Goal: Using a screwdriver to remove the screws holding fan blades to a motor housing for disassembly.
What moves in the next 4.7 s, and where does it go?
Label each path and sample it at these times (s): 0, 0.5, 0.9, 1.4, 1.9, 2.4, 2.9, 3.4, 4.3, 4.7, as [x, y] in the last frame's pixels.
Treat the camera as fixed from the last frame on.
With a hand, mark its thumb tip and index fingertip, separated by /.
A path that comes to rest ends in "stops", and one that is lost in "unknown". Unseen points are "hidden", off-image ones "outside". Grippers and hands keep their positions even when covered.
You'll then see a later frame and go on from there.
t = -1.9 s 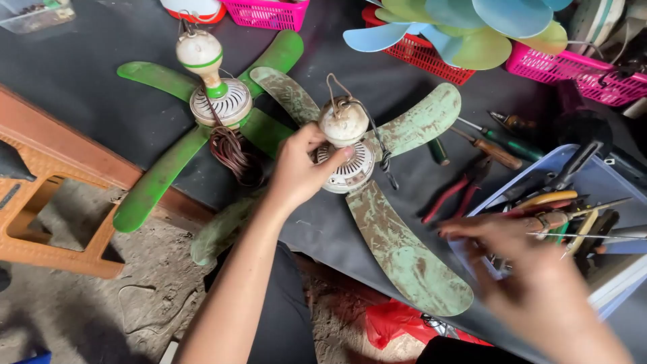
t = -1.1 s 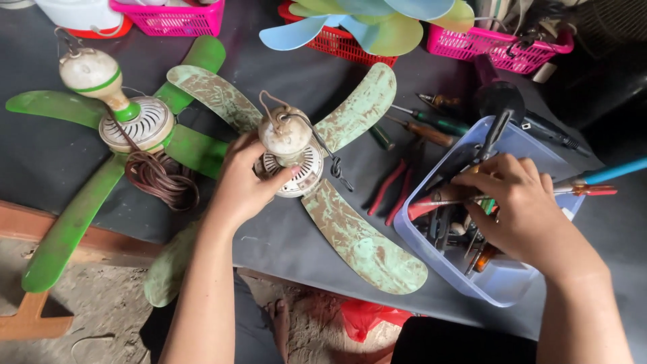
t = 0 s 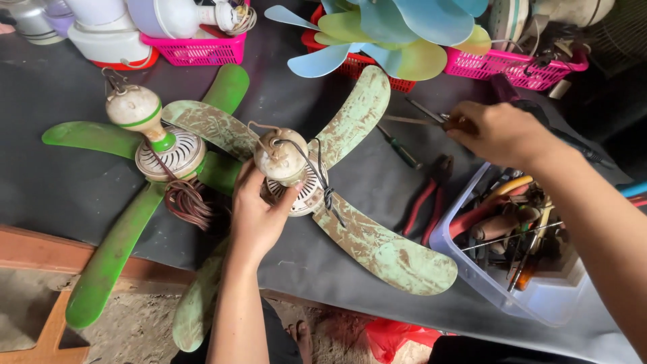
worn mint-green mini ceiling fan: [291, 182] [310, 182] stops
long orange-handled screwdriver: [450, 123] [456, 164] [405, 164] [401, 166] [398, 167] [400, 193] [394, 181] [397, 177] [383, 179] [382, 188]
left hand: [298, 182]/[280, 153] [312, 184]/[300, 164] [315, 187]/[303, 166] stops
right hand: [451, 135]/[454, 124] [473, 152]/[468, 158] [416, 152]/[400, 162] [412, 155]/[401, 170] [409, 159]/[401, 172] [409, 201]/[400, 193] [409, 181]/[395, 168] [414, 179]/[402, 163] [367, 199]/[360, 191] [367, 205]/[358, 198]

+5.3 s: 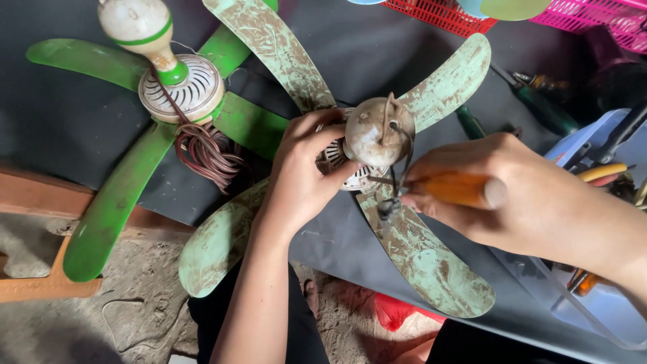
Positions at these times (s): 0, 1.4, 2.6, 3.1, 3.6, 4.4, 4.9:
worn mint-green mini ceiling fan: [361, 156] [328, 129] [366, 147] [366, 147] [364, 146] [361, 148] [354, 154]
long orange-handled screwdriver: [437, 187] [511, 133] [504, 121] stops
green-handled screwdriver: [469, 122] [469, 122] [553, 171] [551, 152] [463, 143] [424, 158] [418, 165]
left hand: [360, 160]/[353, 131] [320, 142]/[319, 112] [375, 150]/[363, 117] [375, 150]/[361, 120] [368, 144]/[360, 126] [365, 149]/[357, 122] [360, 190]/[354, 121]
right hand: [404, 207]/[410, 195] [517, 152]/[514, 123] [601, 142]/[557, 151] [593, 120]/[566, 160] [491, 131]/[492, 136] [411, 177]/[434, 150] [382, 169]/[408, 135]

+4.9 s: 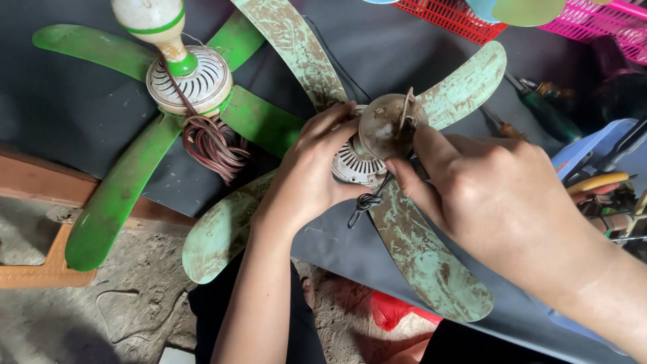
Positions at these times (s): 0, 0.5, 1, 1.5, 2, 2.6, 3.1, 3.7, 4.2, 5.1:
worn mint-green mini ceiling fan: [364, 154] [371, 152] [374, 149] [373, 151] [374, 150] [372, 154] [374, 152] [371, 151] [379, 149] [377, 146]
green-handled screwdriver: [432, 168] [426, 174] hidden hidden hidden hidden hidden hidden hidden [488, 115]
stubby amber-handled screwdriver: [550, 91] [550, 91] [550, 91] [550, 91] [550, 91] [550, 91] [550, 91] [550, 91] [550, 91] [565, 83]
left hand: [367, 190]/[365, 120] [369, 195]/[367, 122] [374, 193]/[364, 115] [375, 185]/[365, 115] [380, 202]/[366, 117] [370, 191]/[370, 115] [369, 191]/[369, 113] [368, 186]/[372, 116] [377, 176]/[378, 124] [379, 193]/[374, 111]
right hand: [395, 170]/[422, 137] [423, 183]/[464, 170] [467, 170]/[461, 173] [397, 181]/[437, 182] [411, 141]/[436, 138] [402, 203]/[434, 189] [415, 155]/[427, 138] [427, 189]/[437, 177] outside [564, 89]/[580, 76]

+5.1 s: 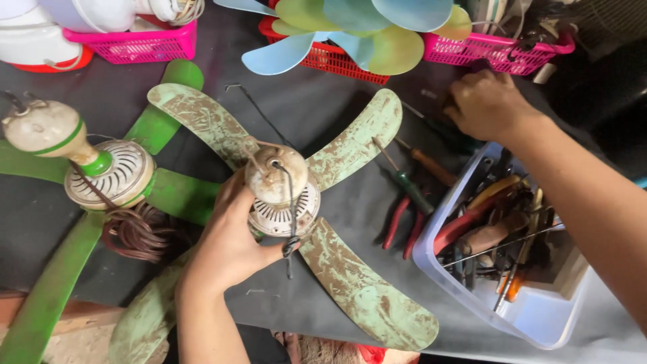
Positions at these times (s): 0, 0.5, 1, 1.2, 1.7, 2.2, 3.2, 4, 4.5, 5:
stubby amber-handled screwdriver: [451, 105] [332, 208] [329, 200] [328, 199] [328, 200] [329, 200] hidden [316, 215] [317, 208] [310, 227]
left hand: [295, 242]/[272, 169] [290, 240]/[257, 169] [287, 241]/[259, 172] [289, 240]/[259, 170] [290, 240]/[258, 169] [290, 240]/[257, 170] [293, 237]/[255, 170] [289, 245]/[264, 175] stops
right hand: [449, 111]/[460, 98] [324, 226]/[321, 214] [314, 213]/[317, 202] [312, 212]/[319, 200] [310, 214]/[317, 199] [309, 215]/[322, 200] [305, 215]/[336, 202] [309, 233]/[314, 200] [303, 220]/[326, 213] [310, 239]/[302, 200]

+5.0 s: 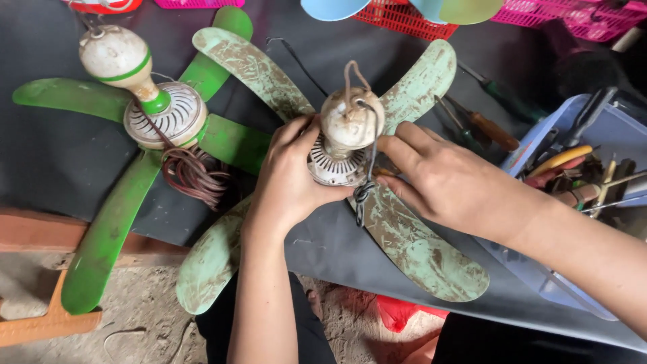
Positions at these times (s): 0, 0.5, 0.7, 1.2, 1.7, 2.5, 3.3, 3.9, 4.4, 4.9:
worn mint-green mini ceiling fan: [340, 156] [340, 153] [341, 154] [337, 152] [337, 151] [340, 151] [339, 151] [340, 152] [342, 147] [347, 144]
left hand: [349, 190]/[323, 122] [351, 189]/[327, 119] [349, 190]/[323, 118] [326, 195]/[302, 126] [329, 187]/[305, 134] [331, 187]/[305, 132] [328, 189]/[307, 135] [331, 189]/[308, 137] [330, 182]/[314, 131] [406, 196]/[376, 193]
right hand: [380, 185]/[375, 145] [389, 187]/[387, 154] [378, 185]/[388, 154] [377, 178]/[382, 148] [389, 173]/[382, 143] [400, 181]/[391, 142] [389, 175]/[382, 144] [385, 178]/[389, 135] [386, 173]/[385, 142] [390, 169]/[385, 142]

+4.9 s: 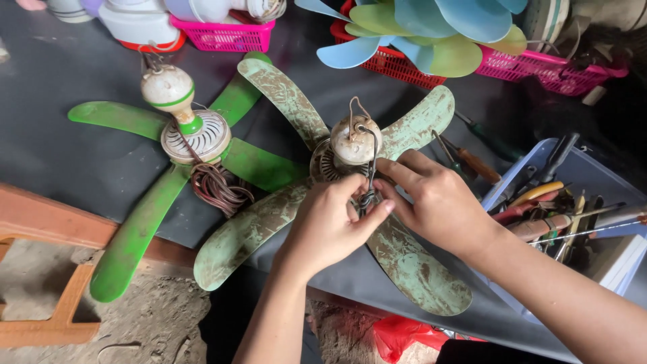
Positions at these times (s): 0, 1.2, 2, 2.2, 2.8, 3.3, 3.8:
stubby amber-handled screwdriver: hidden [385, 170] [386, 178] [378, 175] [378, 182] [373, 182] [378, 186]
left hand: [391, 208]/[367, 206] [286, 127]/[303, 160] [299, 137]/[313, 168] stops
right hand: [380, 187]/[376, 165] [380, 182]/[381, 153] [371, 178]/[383, 164] [385, 174]/[371, 155] [380, 176]/[380, 159] [374, 184]/[369, 172] [380, 196]/[379, 157]

